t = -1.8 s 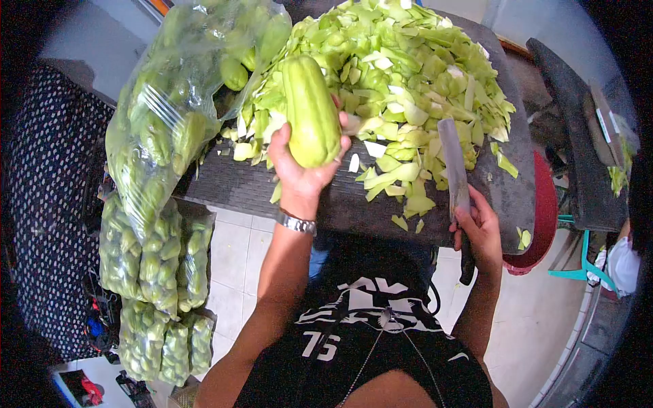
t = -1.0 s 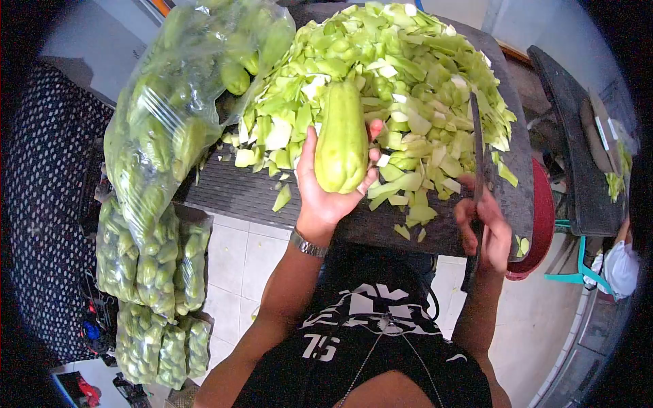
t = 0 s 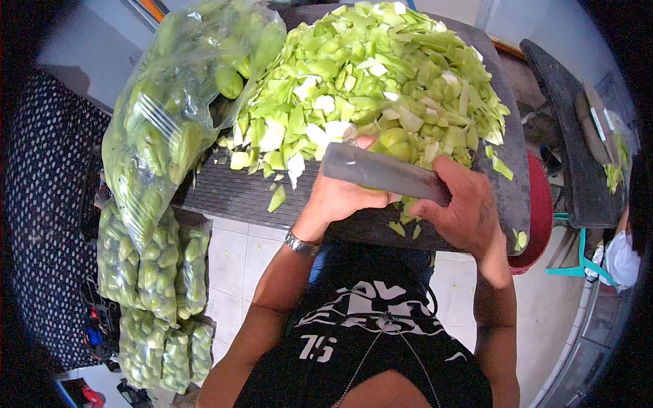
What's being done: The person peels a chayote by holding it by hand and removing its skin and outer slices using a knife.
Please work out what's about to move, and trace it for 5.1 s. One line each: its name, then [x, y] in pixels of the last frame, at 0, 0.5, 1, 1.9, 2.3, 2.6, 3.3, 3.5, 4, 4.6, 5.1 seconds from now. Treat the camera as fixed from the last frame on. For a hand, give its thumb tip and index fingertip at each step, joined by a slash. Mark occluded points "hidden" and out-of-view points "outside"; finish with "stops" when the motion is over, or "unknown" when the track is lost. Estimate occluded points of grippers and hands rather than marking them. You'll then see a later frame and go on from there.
light green chayote: [386, 153] [365, 168] [364, 157] [353, 139] [363, 160] [340, 164] [347, 164] [334, 167] [339, 172] [340, 174] [346, 185]
long knife with black handle: [410, 180] [430, 164] [453, 131] [458, 149] [443, 129] [441, 124] [416, 109] [445, 106] [471, 112] [456, 130] [429, 121]
left hand: [390, 199]/[378, 149] [380, 199]/[375, 154] [377, 190]/[366, 144] [311, 115]/[373, 106] [326, 140]/[379, 129] [289, 149]/[357, 123] [302, 142]/[365, 126] [294, 144]/[359, 122] [298, 150]/[367, 129] [298, 154]/[362, 131] [294, 162]/[365, 148]
right hand: [402, 214]/[439, 183] [424, 184]/[449, 167] [457, 136]/[458, 153] [470, 157]/[452, 189] [414, 143]/[433, 158] [423, 145]/[446, 159] [403, 129]/[430, 143] [425, 122]/[447, 143] [450, 128]/[464, 154] [440, 157]/[451, 175] [403, 166]/[397, 176]

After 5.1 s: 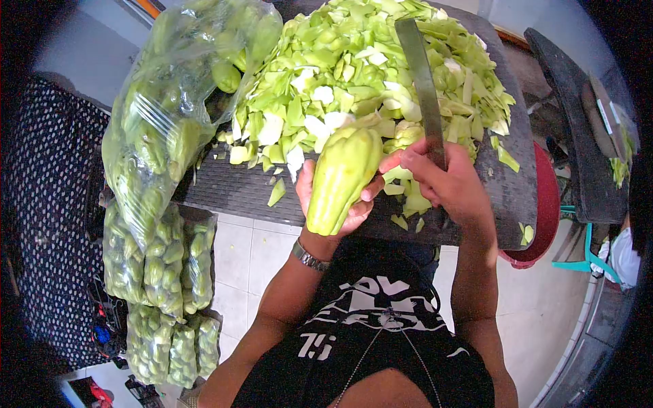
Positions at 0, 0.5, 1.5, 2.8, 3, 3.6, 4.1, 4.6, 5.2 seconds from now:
light green chayote: [344, 178] [344, 181] [340, 178] [339, 183] [338, 184] [338, 185] [353, 163] [349, 157] [348, 149]
long knife with black handle: [430, 110] [431, 109] [426, 113] [429, 109] [434, 108] [435, 109] [455, 112] [474, 125] [459, 129]
left hand: [290, 156]/[364, 139] [287, 163]/[370, 144] [290, 162]/[360, 133] [288, 167]/[357, 142] [290, 171]/[360, 148] [296, 176]/[365, 141] [318, 139]/[363, 131] [344, 141]/[350, 121] [310, 109]/[347, 111]
right hand: [403, 158]/[397, 168] [403, 158]/[398, 172] [397, 164]/[398, 161] [401, 150]/[400, 154] [404, 150]/[400, 163] [406, 148]/[398, 167] [436, 144]/[436, 151] [456, 150]/[453, 159] [446, 163]/[452, 170]

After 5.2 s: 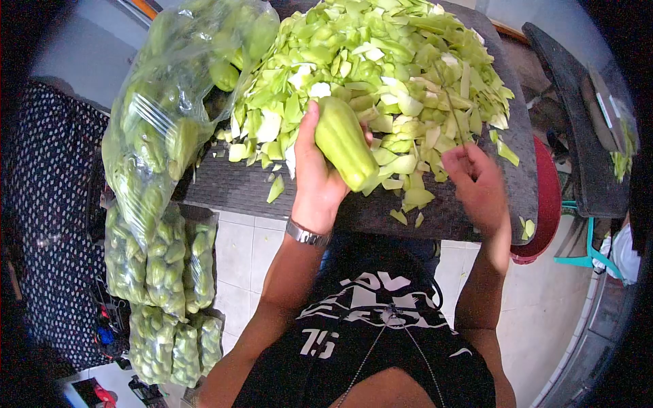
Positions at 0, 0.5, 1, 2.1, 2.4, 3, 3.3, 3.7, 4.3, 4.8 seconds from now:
light green chayote: [345, 144] [361, 155] [386, 160] [376, 158] [374, 155] [358, 161] [369, 160] [375, 159] [352, 144] [367, 172]
long knife with black handle: [456, 122] [410, 153] [452, 125] [403, 151] [435, 103] [399, 139] [394, 161] [390, 196] [440, 113] [387, 163]
left hand: [306, 105]/[343, 107] [337, 101]/[367, 108] [408, 178]/[400, 141] [398, 181]/[380, 126] [389, 188]/[373, 127] [352, 143]/[379, 132] [384, 184]/[383, 144] [386, 182]/[377, 131] [340, 128]/[360, 117] [330, 150]/[384, 152]
right hand: [444, 156]/[451, 164] [407, 179]/[432, 170] [444, 160]/[460, 168] [408, 169]/[438, 152] [444, 130]/[455, 132] [417, 157]/[447, 163] [402, 188]/[444, 168] [400, 219]/[435, 181] [455, 134]/[471, 152] [392, 191]/[426, 167]

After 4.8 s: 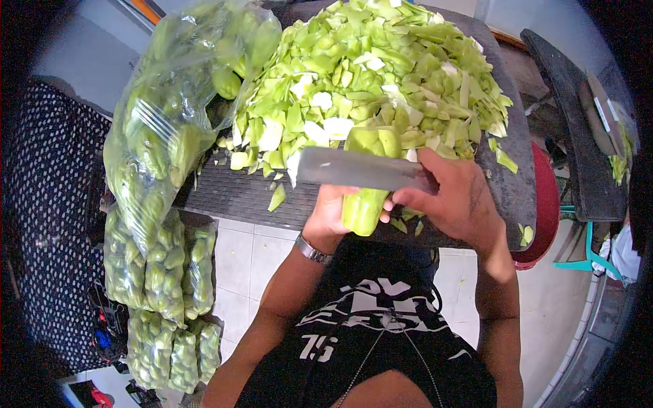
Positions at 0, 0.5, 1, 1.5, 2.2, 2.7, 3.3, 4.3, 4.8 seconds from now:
light green chayote: [368, 182] [375, 177] [371, 177] [376, 178] [379, 177] [351, 175] [368, 190] [396, 171] [383, 154]
long knife with black handle: [388, 173] [392, 187] [391, 154] [404, 153] [387, 146] [419, 140] [415, 112] [394, 116] [386, 195]
left hand: [332, 159]/[384, 161] [348, 170]/[393, 176] [358, 174]/[388, 164] [368, 173]/[401, 166] [387, 186]/[395, 167] [345, 181]/[377, 160] [363, 212]/[396, 173] [378, 142]/[399, 139] [364, 139]/[395, 135]
right hand: [393, 201]/[426, 177] [399, 203]/[433, 178] [398, 174]/[428, 157] [408, 170]/[433, 155] [393, 168]/[425, 154] [431, 161]/[455, 164] [433, 147]/[436, 147] [408, 139]/[416, 163] [389, 216]/[430, 194]

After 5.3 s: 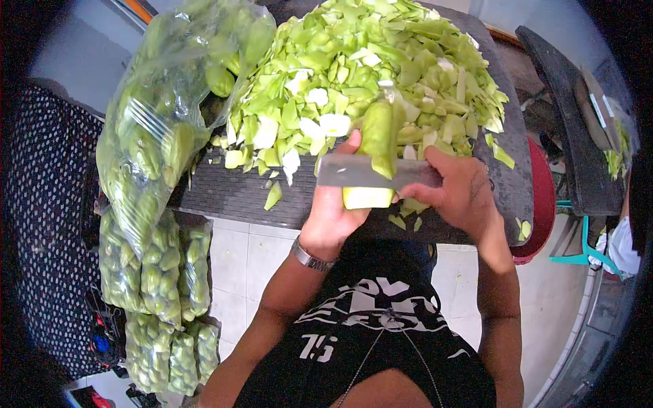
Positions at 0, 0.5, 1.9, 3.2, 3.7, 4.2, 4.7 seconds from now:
light green chayote: [374, 153] [373, 161] [365, 142] [382, 159] [358, 147] [364, 147] [372, 151]
long knife with black handle: [398, 173] [408, 150] [375, 181] [410, 142] [399, 153] [375, 185] [382, 181]
left hand: [343, 137]/[376, 136] [347, 139]/[384, 141] [340, 123]/[375, 126] [357, 139]/[391, 142] [333, 123]/[364, 124] [340, 127]/[373, 126] [343, 138]/[375, 132]
right hand: [400, 195]/[434, 175] [417, 166]/[445, 152] [381, 202]/[418, 183] [419, 157]/[446, 150] [415, 175]/[440, 172] [378, 205]/[416, 180] [390, 202]/[424, 182]

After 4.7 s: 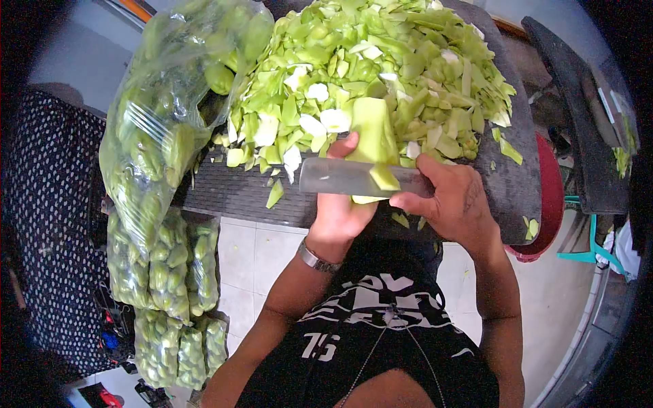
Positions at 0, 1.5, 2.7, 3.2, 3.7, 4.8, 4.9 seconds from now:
light green chayote: [372, 148] [370, 150] [367, 155] [365, 155] [379, 148] stops
long knife with black handle: [383, 180] [362, 220] [448, 146] [445, 145] [382, 192] [387, 187] [403, 175]
left hand: [341, 135]/[376, 128] [335, 129]/[391, 122] [335, 133]/[386, 129] [332, 135]/[385, 128] [354, 133]/[387, 129] [361, 129]/[388, 123] [355, 126]/[388, 124]
right hand: [391, 202]/[427, 181] [375, 246]/[411, 201] [464, 179]/[480, 187] [466, 175]/[480, 189] [395, 215]/[435, 201] [396, 205]/[429, 176] [409, 197]/[440, 173]

